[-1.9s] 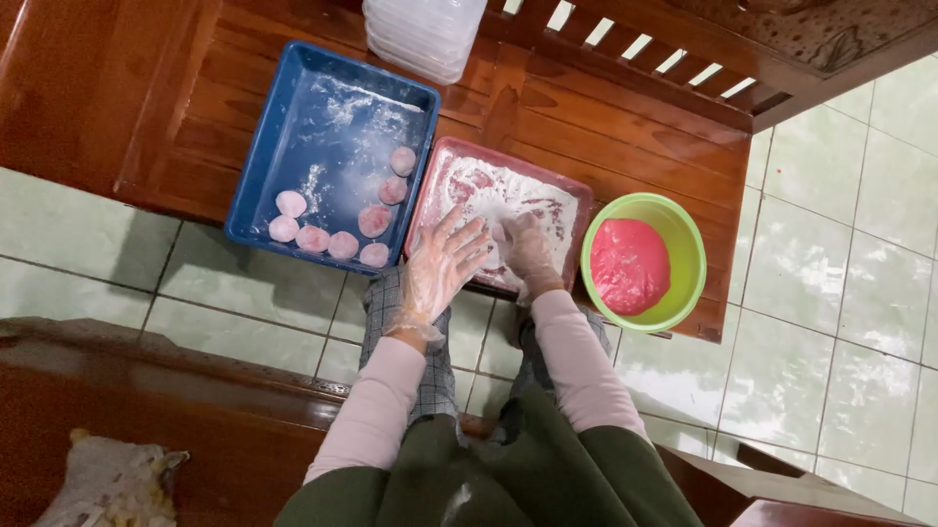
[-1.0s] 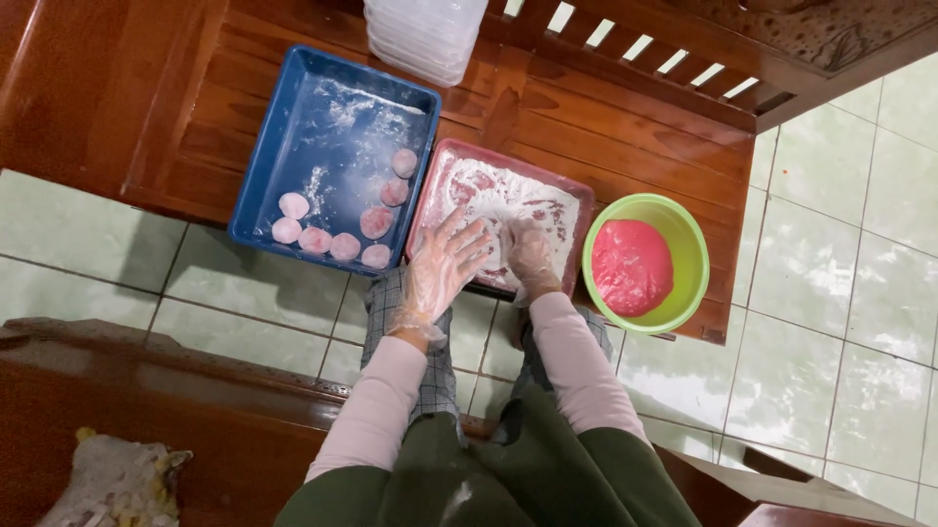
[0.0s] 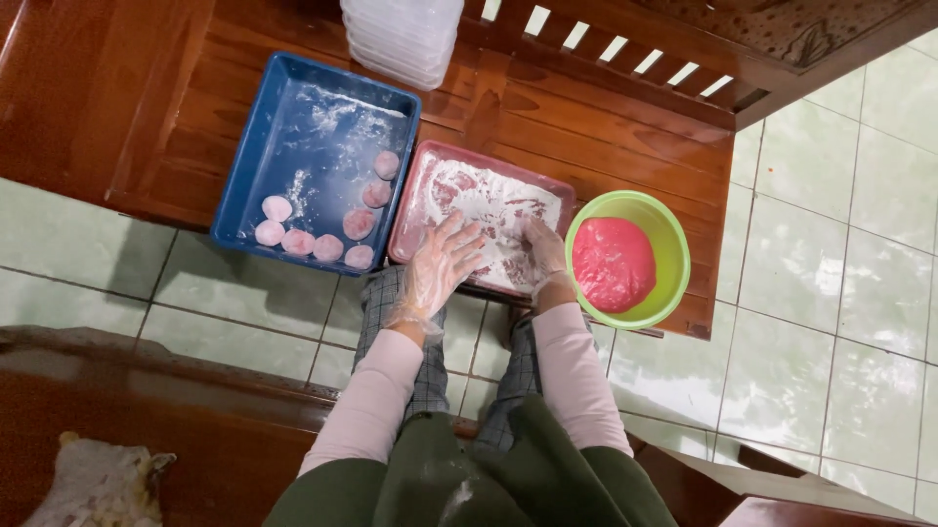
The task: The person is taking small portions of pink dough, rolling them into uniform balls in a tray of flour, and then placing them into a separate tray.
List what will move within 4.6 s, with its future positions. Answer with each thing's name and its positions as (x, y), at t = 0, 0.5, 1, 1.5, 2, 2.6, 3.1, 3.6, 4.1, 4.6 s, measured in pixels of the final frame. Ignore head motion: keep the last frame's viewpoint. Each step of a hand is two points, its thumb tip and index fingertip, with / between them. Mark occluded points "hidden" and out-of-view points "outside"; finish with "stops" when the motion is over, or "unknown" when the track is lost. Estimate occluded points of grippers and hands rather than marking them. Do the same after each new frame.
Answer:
flour-coated pink dough ball: hidden (523, 234) (522, 240) (516, 237) (479, 227) (456, 225) (312, 205) (321, 212) (331, 219) (331, 219)
left hand: (427, 224)/(459, 210) (495, 224)/(502, 205) (494, 222)/(496, 209) (484, 220)/(487, 209) (490, 239)/(479, 215) (464, 229)/(464, 221) (315, 212)/(308, 208) (308, 217)/(284, 204) (540, 231)/(536, 215) (576, 256)/(566, 245)
right hand: (507, 226)/(507, 220) (535, 218)/(518, 211) (534, 218)/(520, 225) (531, 221)/(514, 221) (516, 216)/(499, 211) (495, 234)/(504, 216) (507, 235)/(515, 223) (511, 216)/(514, 200) (602, 230)/(615, 216) (586, 245)/(589, 242)

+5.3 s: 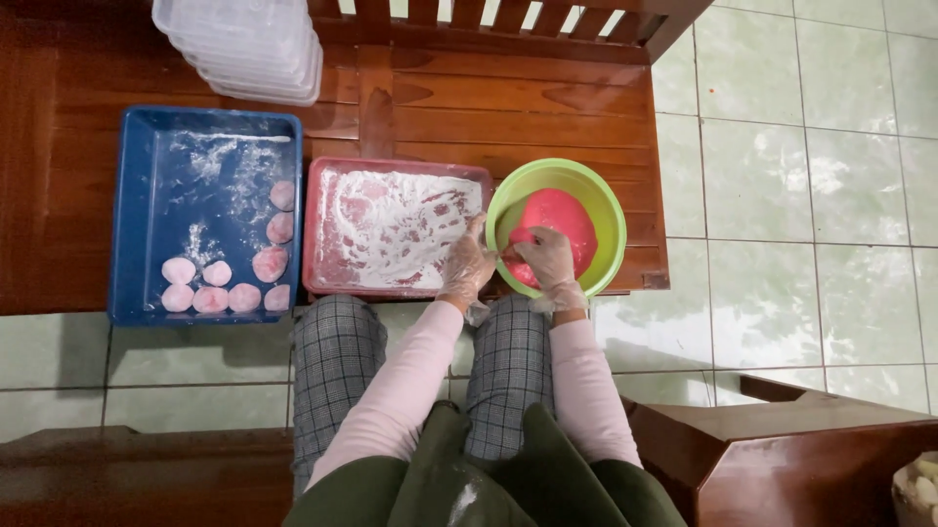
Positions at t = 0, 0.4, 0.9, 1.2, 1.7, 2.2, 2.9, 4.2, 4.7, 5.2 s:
bright pink dough piece: (522, 239) (534, 235) (542, 236) (542, 243) (533, 245) (535, 253) (562, 239) (410, 287) (417, 282) (407, 291)
left hand: (502, 249)/(488, 217) (528, 261)/(540, 223) (530, 253)/(535, 226) (514, 245)/(529, 233) (511, 253)/(529, 230) (519, 256)/(525, 240) (533, 245)/(545, 212) (416, 279)/(415, 280) (401, 276)/(400, 278) (387, 306)/(407, 303)
right hand: (513, 248)/(520, 236) (528, 241)/(529, 237) (540, 234)/(549, 224) (549, 251)/(559, 237) (525, 255)/(524, 227) (524, 258)/(530, 252) (566, 253)/(575, 222) (425, 287)/(428, 267) (440, 266)/(446, 273) (416, 281)/(426, 260)

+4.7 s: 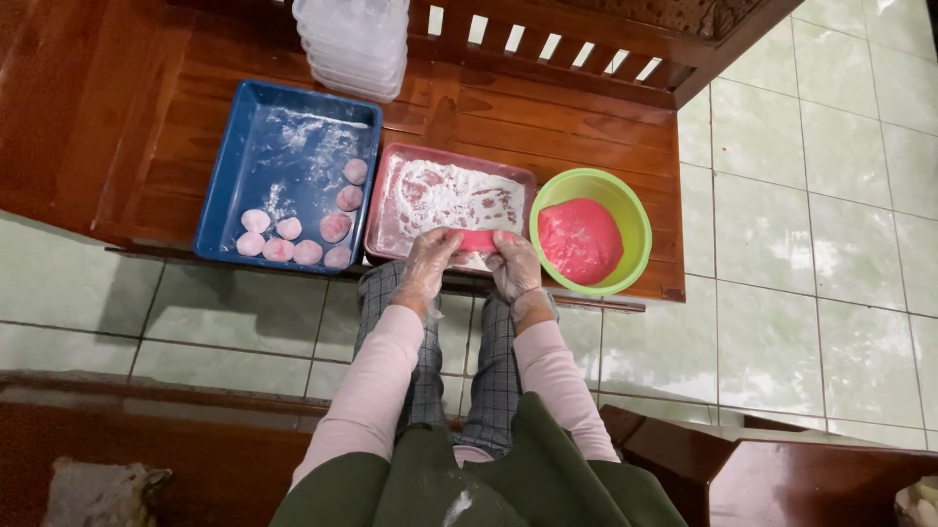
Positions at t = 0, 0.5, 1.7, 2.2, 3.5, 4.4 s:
left hand: (465, 229)/(462, 234) (468, 230)/(478, 238) (470, 238)/(473, 239) (483, 232)/(476, 237) (452, 223)/(449, 223) (483, 247)/(478, 255)
right hand: (495, 230)/(500, 236) (476, 236)/(485, 222) (511, 228)/(511, 231) (463, 233)/(461, 240) (509, 230)/(513, 231) (475, 240)/(478, 232)

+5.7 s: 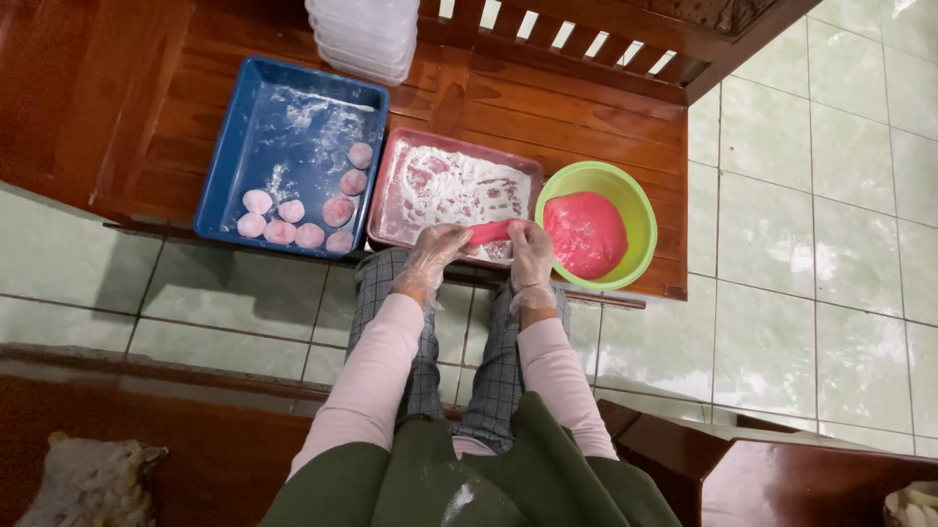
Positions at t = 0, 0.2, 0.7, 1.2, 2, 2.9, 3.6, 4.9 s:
bright pink dough piece: (490, 231) (482, 230) (482, 235) (483, 237) (483, 239) (498, 291) (521, 298) (514, 305)
left hand: (476, 226)/(472, 229) (477, 220)/(478, 235) (475, 228)/(476, 236) (479, 232)/(477, 242) (448, 237)/(456, 245) (511, 294)/(519, 288) (500, 295)/(506, 293) (520, 301)/(524, 290)
right hand: (510, 221)/(508, 225) (492, 222)/(497, 218) (471, 241)/(505, 212) (481, 235)/(487, 238) (522, 223)/(522, 232) (488, 303)/(502, 281) (551, 295)/(550, 293) (502, 321)/(521, 266)

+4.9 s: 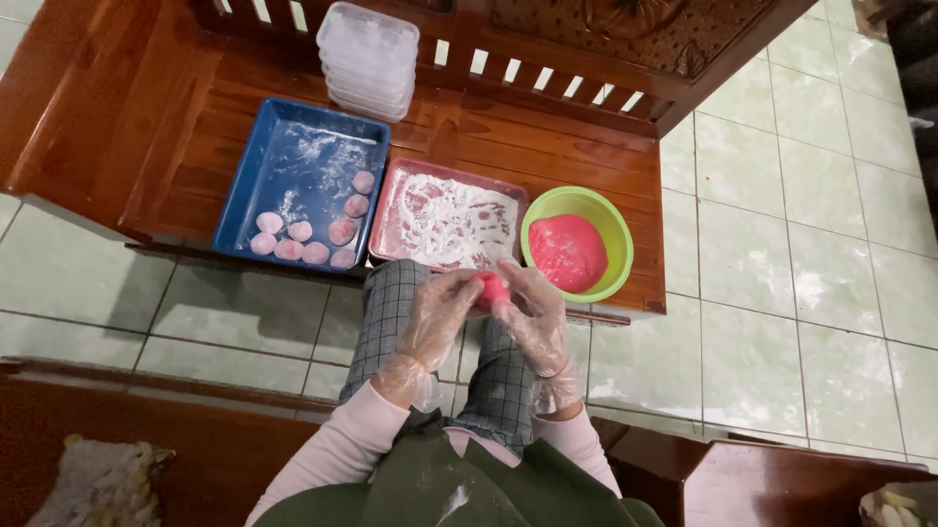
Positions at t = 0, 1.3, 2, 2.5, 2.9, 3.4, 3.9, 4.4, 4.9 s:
bright pink dough piece: (492, 287) (515, 274) (511, 291) (511, 301) (518, 299) (514, 287) (493, 281) (493, 299) (508, 306)
left hand: (497, 283)/(501, 277) (497, 282)/(510, 271) (512, 294)/(517, 283) (514, 312)/(510, 311) (493, 296)/(496, 301) (505, 292)/(527, 304) (497, 293)/(499, 275) (497, 302)/(489, 302) (494, 312)/(491, 315)
right hand: (482, 300)/(497, 256) (523, 267)/(527, 259) (492, 300)/(515, 258) (514, 287)/(504, 292) (563, 279)/(558, 287) (526, 273)/(526, 256) (560, 295)/(542, 269) (481, 303)/(480, 285) (542, 278)/(533, 287)

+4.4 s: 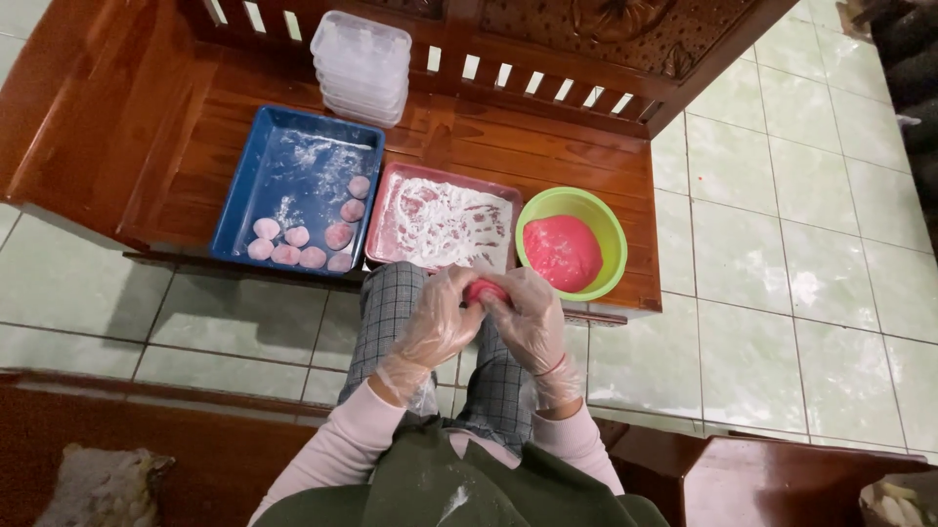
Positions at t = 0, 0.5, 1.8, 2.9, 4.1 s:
bright pink dough piece: (487, 293) (502, 300) (495, 291) (513, 292) (500, 286)
left hand: (490, 296)/(482, 296) (488, 306)/(485, 309) (507, 299)/(511, 292) (488, 299)/(483, 320) (502, 294)/(498, 266)
right hand: (474, 297)/(473, 279) (535, 272)/(526, 281) (487, 293)/(485, 248) (557, 256)/(547, 269) (482, 292)/(498, 276)

